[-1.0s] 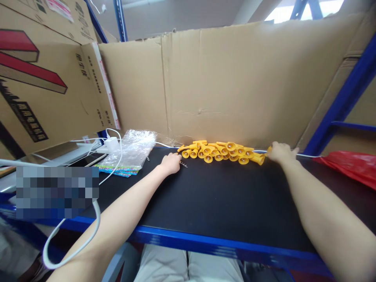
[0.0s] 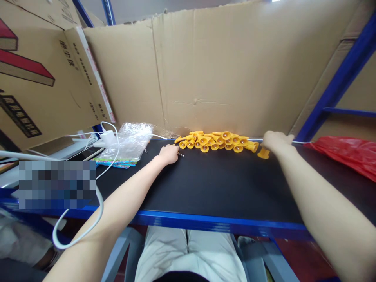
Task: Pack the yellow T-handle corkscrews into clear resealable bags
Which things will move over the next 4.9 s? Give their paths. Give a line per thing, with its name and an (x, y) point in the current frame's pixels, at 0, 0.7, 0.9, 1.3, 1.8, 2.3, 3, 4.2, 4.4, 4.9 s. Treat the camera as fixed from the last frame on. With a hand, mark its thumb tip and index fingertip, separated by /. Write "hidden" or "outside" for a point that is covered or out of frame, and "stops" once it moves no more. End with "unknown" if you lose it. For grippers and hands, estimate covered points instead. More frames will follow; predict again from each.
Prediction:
yellow bell-shaped corkscrew sleeve: (264, 153) (222, 151) (222, 150) (219, 149) (215, 153) (209, 152) (204, 153) (207, 150) stops
yellow T-handle corkscrew: (179, 153) (180, 154) (181, 152) (180, 151) (187, 153) (187, 153) (189, 155) (190, 150) stops
left hand: (175, 154)/(179, 152) (177, 153)/(180, 151) (179, 152)/(181, 148) (173, 153)/(175, 147) (181, 155)/(182, 153) (182, 155)/(182, 153) (186, 158)/(186, 155) (189, 155)/(188, 149) stops
right hand: (264, 144)/(266, 142) (224, 148)/(225, 146) (220, 154)/(226, 152) (216, 156)/(221, 154) (218, 158)/(217, 150) (213, 157)/(210, 149) (208, 158)/(204, 150) (210, 143)/(212, 157) (211, 142)/(213, 158) (211, 154)/(210, 149)

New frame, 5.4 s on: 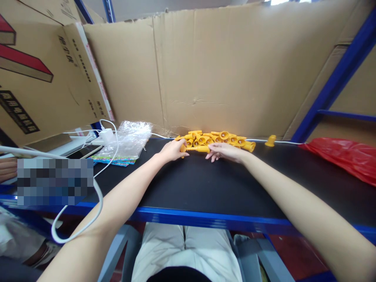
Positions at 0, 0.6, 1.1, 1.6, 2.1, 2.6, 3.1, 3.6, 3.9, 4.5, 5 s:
left hand: (188, 155)/(185, 146) (188, 155)/(186, 146) (188, 155)/(186, 146) (188, 155)/(186, 146) (188, 155)/(186, 146) (188, 155)/(186, 146) (189, 148)/(184, 140) (159, 150)/(154, 144) (159, 151)/(155, 146) (160, 150)/(158, 146) (171, 147)/(169, 148)

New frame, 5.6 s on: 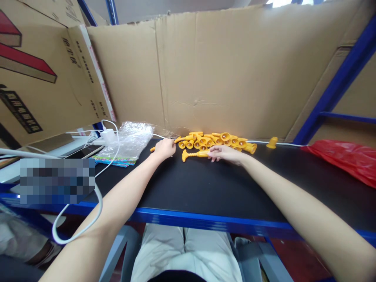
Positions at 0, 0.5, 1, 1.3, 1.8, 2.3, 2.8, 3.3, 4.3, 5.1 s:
yellow bell-shaped corkscrew sleeve: (203, 154) (209, 134) (197, 131) hidden hidden hidden hidden hidden hidden hidden
yellow T-handle corkscrew: (189, 155) (193, 133) (189, 127) (187, 130) (185, 132) hidden hidden hidden hidden hidden
yellow bell-shaped corkscrew sleeve: (272, 143) (272, 143) (272, 143) (272, 143) (272, 143) (272, 143) (272, 143) (270, 146) (267, 151) (253, 151)
yellow T-handle corkscrew: (154, 149) (168, 153) (169, 153) stops
left hand: (174, 145)/(172, 147) (166, 150)/(165, 148) (168, 151)/(166, 148) (168, 151)/(166, 149) (169, 151)/(167, 149) (169, 151)/(167, 149) (168, 151)/(167, 149) (168, 150)/(167, 149) (168, 149)/(167, 149) (171, 153)/(168, 150)
right hand: (208, 155)/(208, 154) (212, 138)/(213, 132) (198, 133)/(193, 131) (192, 138)/(189, 139) (195, 147)/(189, 139) (196, 148)/(189, 139) (239, 129)/(236, 123) unknown

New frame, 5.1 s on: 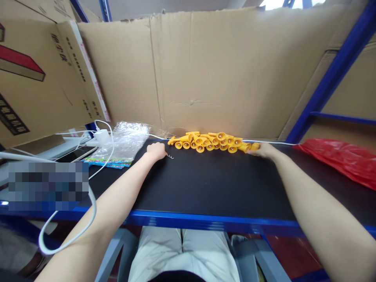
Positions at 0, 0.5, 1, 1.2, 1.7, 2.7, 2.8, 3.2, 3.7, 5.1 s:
yellow bell-shaped corkscrew sleeve: (248, 150) (238, 150) (209, 155) (208, 156) (201, 157) (200, 151) stops
yellow T-handle corkscrew: (167, 155) (177, 156) (185, 156) (186, 156) (187, 157) (185, 151) stops
left hand: (167, 153)/(164, 150) (171, 157)/(173, 155) (181, 158)/(181, 154) (181, 158)/(182, 154) (183, 158)/(183, 156) (185, 154)/(183, 149) stops

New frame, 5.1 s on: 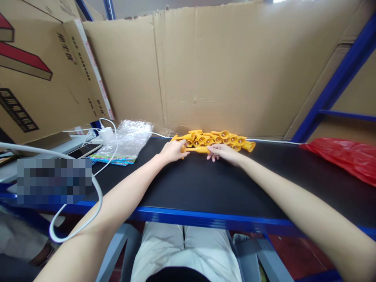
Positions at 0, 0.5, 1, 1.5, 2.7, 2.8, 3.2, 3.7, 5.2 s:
yellow bell-shaped corkscrew sleeve: (202, 150) (202, 150) (202, 150) (203, 149) (202, 149) (202, 149) (204, 145) (203, 123) hidden
yellow T-handle corkscrew: (188, 150) (188, 150) (188, 150) (188, 149) (188, 149) (188, 149) (188, 144) (190, 120) hidden
left hand: (188, 153)/(186, 147) (184, 159)/(187, 145) (183, 158)/(187, 145) (183, 158)/(186, 146) (184, 158)/(187, 145) (184, 158)/(187, 145) (184, 149)/(188, 135) (172, 142)/(173, 134) (167, 147)/(167, 144)
right hand: (207, 147)/(209, 154) (207, 147)/(209, 154) (207, 146)/(209, 155) (208, 152)/(207, 145) (206, 148)/(205, 150) (206, 148)/(205, 152) (208, 143)/(206, 147) (198, 127)/(202, 121) (177, 143)/(178, 139)

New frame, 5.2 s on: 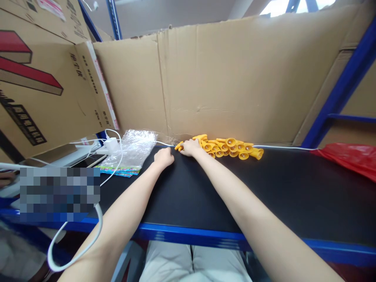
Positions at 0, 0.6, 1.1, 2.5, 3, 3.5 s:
pile of yellow corkscrews: (221, 147) (247, 148) (256, 150) stops
clear resealable bag: (133, 150) (133, 150) (133, 150) (137, 144) (180, 144) (177, 154)
left hand: (171, 155)/(171, 153) (173, 156)/(172, 155) (171, 154)/(170, 152) (148, 145)/(152, 139) (181, 155)/(192, 152) (185, 158)/(187, 156)
right hand: (181, 151)/(182, 147) (206, 152)/(205, 147) (211, 152)/(212, 146) (219, 147)/(218, 145) (223, 147)/(224, 144) (226, 142)/(227, 141)

